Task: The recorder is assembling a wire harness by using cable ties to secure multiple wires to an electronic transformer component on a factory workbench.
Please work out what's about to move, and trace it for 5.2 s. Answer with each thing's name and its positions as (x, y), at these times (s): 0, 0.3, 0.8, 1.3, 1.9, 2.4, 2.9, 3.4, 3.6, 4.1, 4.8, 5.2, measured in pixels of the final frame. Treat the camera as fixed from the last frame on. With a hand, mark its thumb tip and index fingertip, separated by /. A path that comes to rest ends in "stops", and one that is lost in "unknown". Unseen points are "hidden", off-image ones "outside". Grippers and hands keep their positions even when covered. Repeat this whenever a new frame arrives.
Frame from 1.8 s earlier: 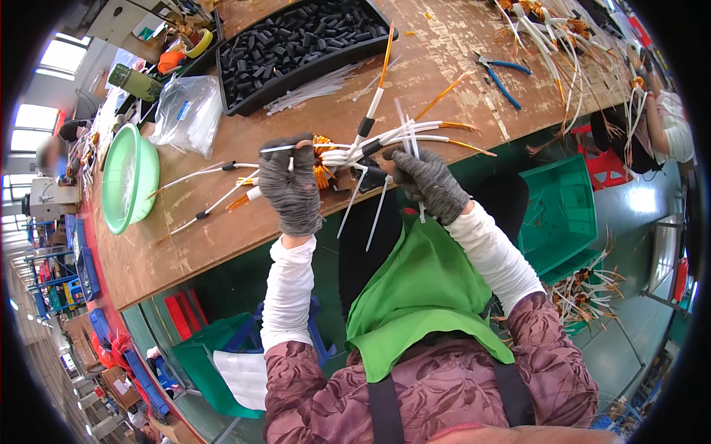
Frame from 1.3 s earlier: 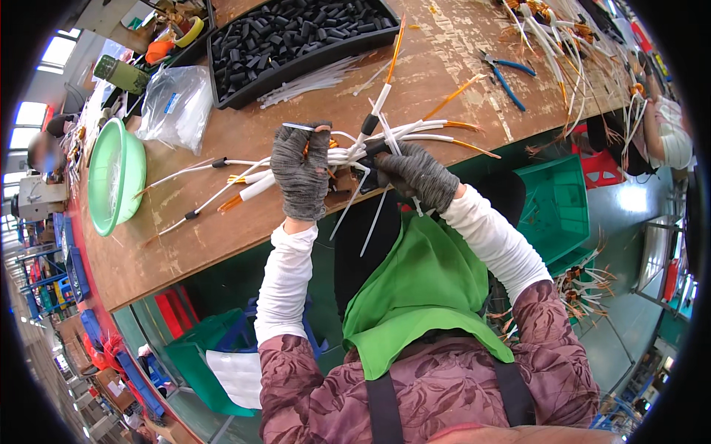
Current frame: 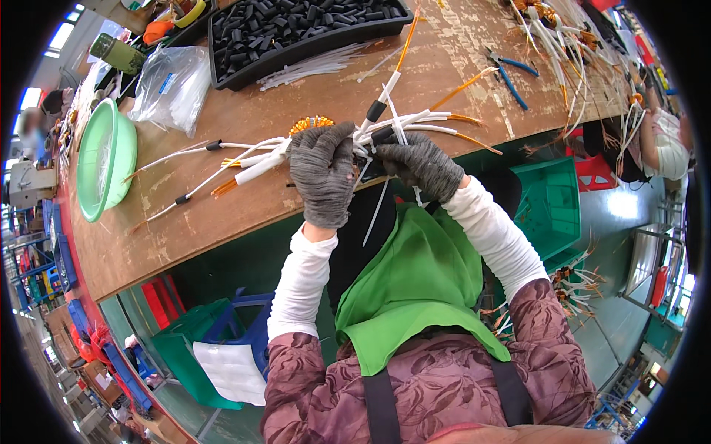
copper coil transformer with white wires: (313, 142) (316, 140) (316, 141) (315, 145) (318, 141) (328, 147) (324, 145) (322, 143) (321, 139) (316, 144) (317, 143) (321, 139)
bunch of white cable ties: (400, 133) (402, 134) (393, 143) (376, 204) (416, 131) (411, 165) (431, 132) (416, 130) (424, 126) (422, 126) (421, 152) (441, 151)
white cable tie: (361, 150) (368, 151) (377, 155) (373, 172) (406, 196) (406, 196) (406, 196) (406, 196) (406, 196) (406, 196) (406, 196) hidden
white cable tie: hidden hidden hidden hidden hidden (400, 138) (357, 93) (363, 115) (385, 156) (387, 135) (396, 140) (419, 180)
left hand: (350, 140)/(351, 129) (358, 137)/(359, 126) (368, 162)/(372, 148) (365, 147)/(369, 131) (343, 148)/(341, 127) (403, 126)/(405, 124) (348, 89)/(345, 84) (365, 117)/(369, 112) (378, 148)/(388, 136) (375, 132)/(378, 120) (394, 164)/(408, 150) (376, 151)/(380, 122)
right hand: (384, 146)/(375, 147) (385, 143)/(374, 145) (376, 173)/(376, 169) (369, 216)/(364, 209) (399, 142)/(392, 148) (401, 188)/(391, 193) (418, 139)/(405, 137) (399, 139)/(387, 146) (406, 140)/(392, 145) (406, 142)/(392, 145) (400, 182)/(395, 174) (422, 166)/(413, 158)

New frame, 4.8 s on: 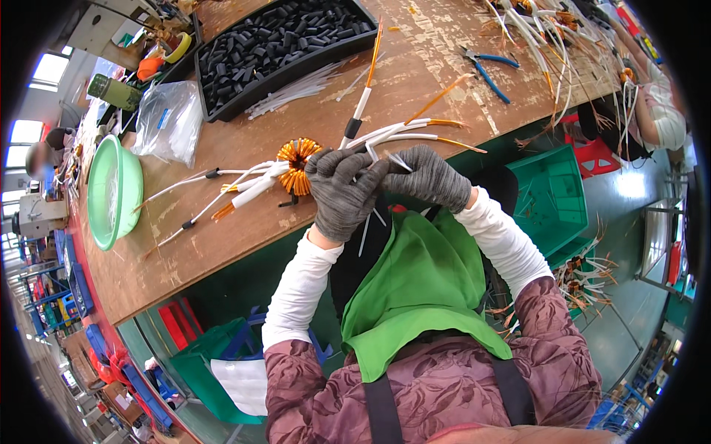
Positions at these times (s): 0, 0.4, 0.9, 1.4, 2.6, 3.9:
bunch of white cable ties: (400, 162) (413, 159) (389, 190) (392, 160) (361, 123) (370, 141)
white cable tie: (372, 154) (395, 190) hidden hidden hidden hidden
white cable tie: hidden hidden hidden (382, 149) (302, 157) (354, 145)
left hand: (376, 177)/(385, 162) (357, 166)/(356, 139) (323, 170)/(310, 141) (392, 170)/(389, 151) (314, 152)/(314, 147) (358, 166)/(356, 150)
right hand: (382, 194)/(379, 186) (395, 177)/(388, 170) (399, 189)/(403, 181) (398, 189)/(391, 199) (363, 144)/(364, 151) (363, 174)/(362, 167)

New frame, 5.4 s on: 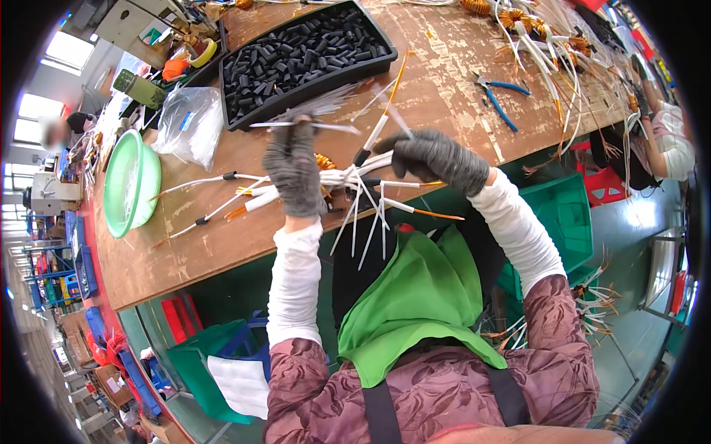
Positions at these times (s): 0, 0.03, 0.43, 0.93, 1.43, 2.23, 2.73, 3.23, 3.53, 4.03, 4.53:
copper coil transformer with white wires: (321, 180) (321, 180) (320, 179) (315, 182) (308, 181) (308, 174) (308, 182) (311, 183) (307, 179) (314, 178) (308, 179)
bunch of white cable ties: (399, 119) (400, 108) (380, 120) (376, 124) (382, 121) (384, 116) (373, 193) (366, 102) (369, 100) (375, 96) (375, 96)
white cable tie: (304, 124) (296, 123) (330, 127) (331, 138) (363, 147) (365, 140) (375, 170) (391, 183) (391, 183) (391, 183) hidden
left hand: (310, 120)/(313, 117) (310, 118)/(312, 117) (336, 123)/(339, 126) (335, 139)/(341, 131) (348, 148)/(348, 138) (366, 158)/(365, 148) (379, 169)/(379, 154) (379, 171)/(375, 150) (346, 169)/(348, 153) (361, 176)/(369, 151) (344, 185)/(353, 164)
right hand: (401, 147)/(384, 154) (401, 142)/(386, 149) (381, 146)/(387, 164) (380, 155)/(383, 156) (387, 153)/(381, 160) (384, 158)/(381, 164) (377, 206)/(373, 199) (355, 81)/(347, 120) (353, 86)/(360, 98) (404, 153)/(403, 143) (403, 210)/(406, 177)

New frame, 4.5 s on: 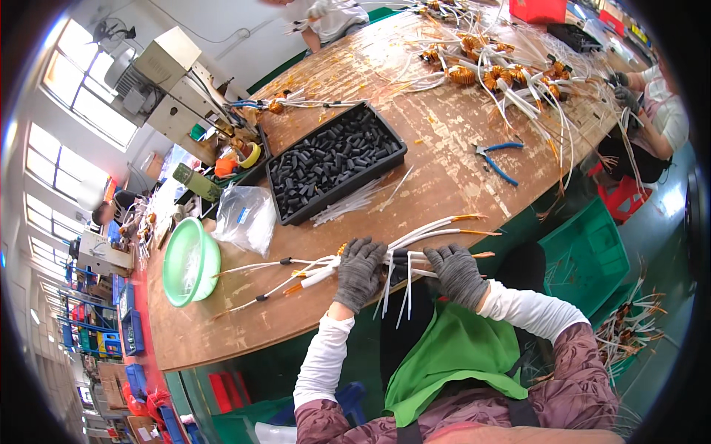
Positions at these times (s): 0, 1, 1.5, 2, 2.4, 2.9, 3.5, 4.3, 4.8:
blue-handled cutting pliers: (495, 157) (495, 157) (488, 158) (523, 139) (497, 184) (450, 231) (429, 250) (419, 243) (409, 252)
left hand: (382, 265)/(387, 247) (412, 272)/(418, 254) (422, 271)/(421, 253) (424, 268)/(420, 259) (426, 253)/(417, 250) (404, 232)/(404, 244) (408, 229)/(410, 246) (397, 223)/(408, 238) (388, 218)/(401, 232)
right hand: (433, 278)/(431, 251) (504, 193)/(502, 155) (508, 172)/(504, 140) (529, 147)/(525, 140) (515, 188)/(507, 163) (482, 224)/(465, 203) (457, 241)/(443, 229) (449, 230)/(436, 217) (436, 239)/(421, 222)

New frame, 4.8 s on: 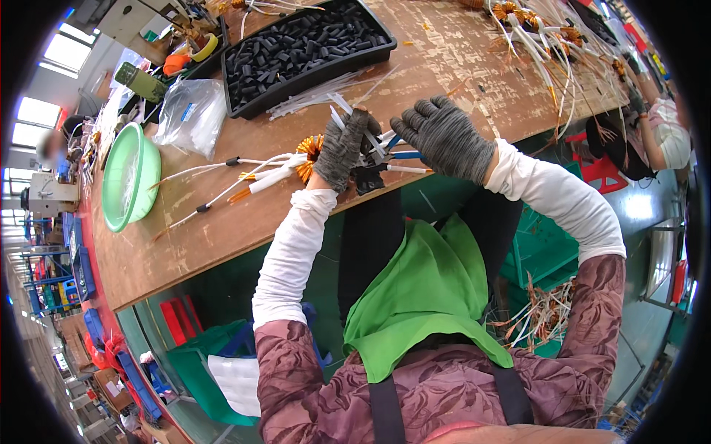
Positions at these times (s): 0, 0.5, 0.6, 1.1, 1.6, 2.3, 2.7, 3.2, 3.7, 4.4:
blue-handled cutting pliers: (391, 151) (399, 149) (399, 140) (386, 157) (439, 128) (412, 126) (416, 126) (404, 128) (405, 129) (413, 134)
bunch of white cable tie offcuts: (342, 109) (333, 106) (330, 102) (331, 115) hidden hidden (322, 123) (328, 128) (323, 131) (330, 141)
left hand: (366, 109)/(377, 130) (353, 101)/(368, 123) (350, 98)/(366, 120) (349, 109)/(362, 127) (329, 103)/(348, 123) (340, 113)/(357, 122) (342, 108)/(361, 126) (343, 121)/(356, 136) (339, 123)/(355, 136) (348, 133)/(357, 140)
right hand: (419, 145)/(404, 121) (429, 152)/(419, 126) (430, 140)/(412, 110) (400, 156)/(405, 142) (461, 135)/(449, 108) (436, 119)/(428, 108) (446, 125)/(437, 107) (434, 124)/(412, 95) (438, 128)/(412, 96) (444, 133)/(416, 101)

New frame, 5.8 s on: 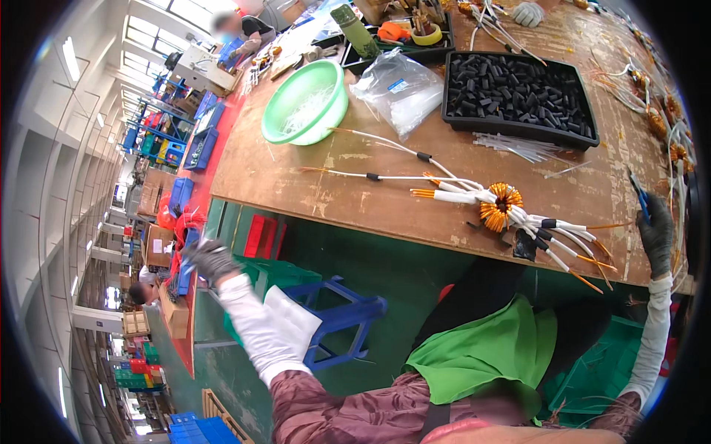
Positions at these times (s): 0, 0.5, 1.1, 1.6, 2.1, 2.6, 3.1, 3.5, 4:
blue-handled cutting pliers: (641, 198) (640, 225) (642, 230) (636, 223) (638, 221) (636, 220) (640, 227) (635, 232) (635, 232)
bunch of white cable tie offcuts: (200, 250) (381, 170) (342, 124) (344, 124) (375, 122) hidden hidden hidden hidden
left hand: (199, 236)/(212, 234) (388, 161)/(394, 174) (343, 105)/(348, 115) (351, 109)/(355, 120) (390, 117)/(381, 129) (287, 78)/(273, 77) (374, 118)/(372, 116) (476, 187)/(480, 169) (499, 204)/(505, 179)
right hand: (648, 213)/(651, 195) (642, 235)/(654, 219) (645, 241)/(655, 225) (642, 241)/(652, 227) (637, 242)/(651, 229) (636, 242)/(651, 229) (642, 242)/(654, 231) (652, 232)/(659, 224) (646, 243)/(651, 227)

